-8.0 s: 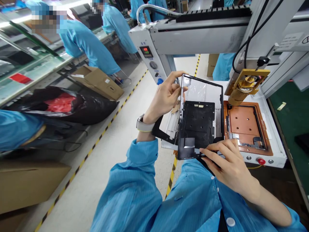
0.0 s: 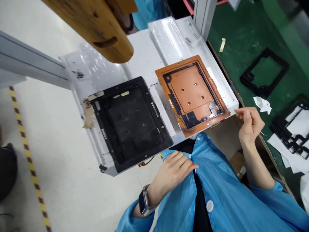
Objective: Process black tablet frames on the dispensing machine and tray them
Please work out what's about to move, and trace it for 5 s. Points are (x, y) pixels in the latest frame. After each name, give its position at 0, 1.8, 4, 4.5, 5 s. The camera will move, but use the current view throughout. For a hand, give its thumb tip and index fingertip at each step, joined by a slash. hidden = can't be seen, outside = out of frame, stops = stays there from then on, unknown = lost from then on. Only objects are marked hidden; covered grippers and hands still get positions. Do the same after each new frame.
orange hinged fixture lid: (192, 95) (155, 97) (149, 86) (148, 85) (147, 83)
thin black tablet frame: (192, 95) (256, 81) outside stops
thin black tablet frame: (294, 129) (294, 129) (294, 129) (296, 127) outside
right hand: (245, 110)/(236, 111) (263, 142)/(257, 139) (284, 87)/(279, 87) (282, 138)/(280, 137) (289, 125)/(282, 120)

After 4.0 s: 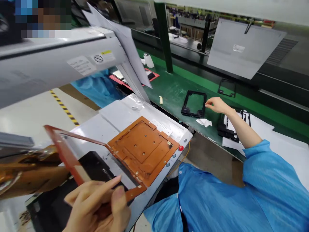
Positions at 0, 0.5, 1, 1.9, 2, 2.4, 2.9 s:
orange hinged fixture lid: (92, 164) (90, 164) (87, 164) (78, 167) (77, 167) (75, 166) (138, 137)
thin black tablet frame: (235, 126) (233, 124) (196, 109) (137, 147) (136, 148) (139, 147) (135, 148)
right hand: (207, 105)/(207, 106) (232, 135)/(231, 135) (205, 135)/(201, 133) (166, 154)/(162, 157) (164, 155)/(160, 157) (156, 175)/(152, 170) (176, 137)/(174, 138)

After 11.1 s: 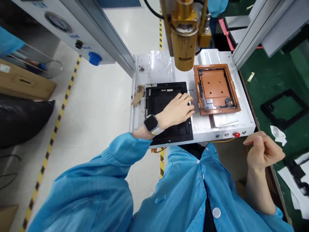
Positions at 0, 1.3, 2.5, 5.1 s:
black hinged fixture lid: (168, 113) (118, 103) (148, 111) (115, 107)
thin black tablet frame: (168, 114) (185, 93) (183, 112) hidden
thin black tablet frame: (299, 173) hidden hidden (213, 109)
left hand: (194, 112)/(190, 112) (126, 73)/(116, 52) (146, 58)/(138, 28) (80, 121)/(93, 124)
right hand: (256, 135)/(247, 142) (187, 140)/(183, 136) (197, 163)/(189, 157) (213, 142)/(210, 138)

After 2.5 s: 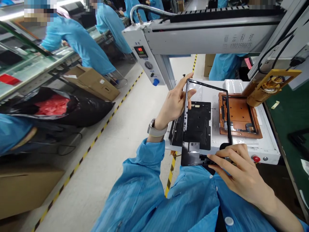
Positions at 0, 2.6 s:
black hinged fixture lid: (179, 119) (162, 112)
left hand: (195, 89)/(193, 74) (164, 115)/(163, 119)
right hand: (214, 164)/(209, 156) (229, 156)/(226, 151)

